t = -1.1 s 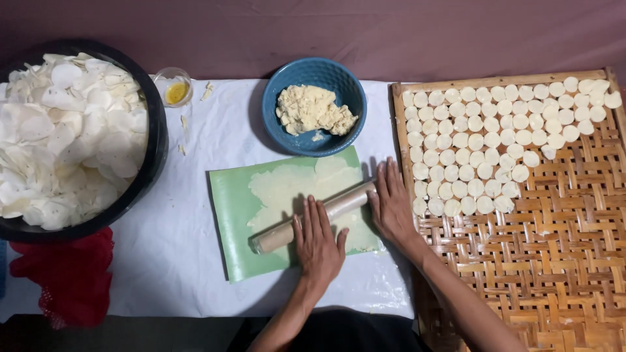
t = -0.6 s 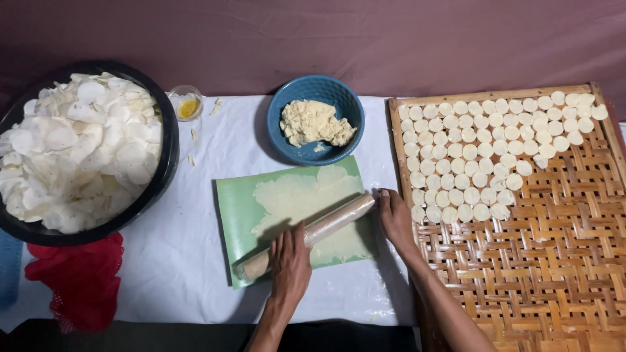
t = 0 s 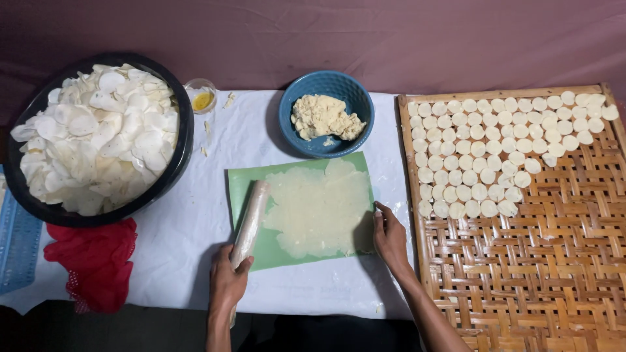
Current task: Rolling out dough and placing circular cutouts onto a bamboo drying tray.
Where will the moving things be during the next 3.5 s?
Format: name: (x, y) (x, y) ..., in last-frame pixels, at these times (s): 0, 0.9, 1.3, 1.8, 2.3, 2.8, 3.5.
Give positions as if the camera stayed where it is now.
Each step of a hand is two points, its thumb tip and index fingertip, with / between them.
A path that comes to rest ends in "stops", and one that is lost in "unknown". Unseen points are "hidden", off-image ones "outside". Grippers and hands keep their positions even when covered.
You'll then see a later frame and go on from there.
wooden rolling pin: (245, 244) (318, 226) (312, 204) (317, 223) (285, 216) (253, 215) (311, 268)
green mat with flattened dough: (301, 211) (306, 239) (306, 239) (306, 239) (319, 229) (316, 223) (313, 216)
left hand: (248, 261)/(234, 249) (328, 230)/(330, 209) (329, 198)/(307, 175) (332, 247)/(319, 215) (280, 236)/(270, 215) (251, 240)/(237, 225) (293, 299)/(288, 279)
right hand: (379, 214)/(377, 204) (360, 208)/(369, 187) (349, 173)/(359, 153) (372, 218)/(379, 192) (395, 264)/(389, 267) (410, 232)/(395, 236) (391, 163)/(380, 161)

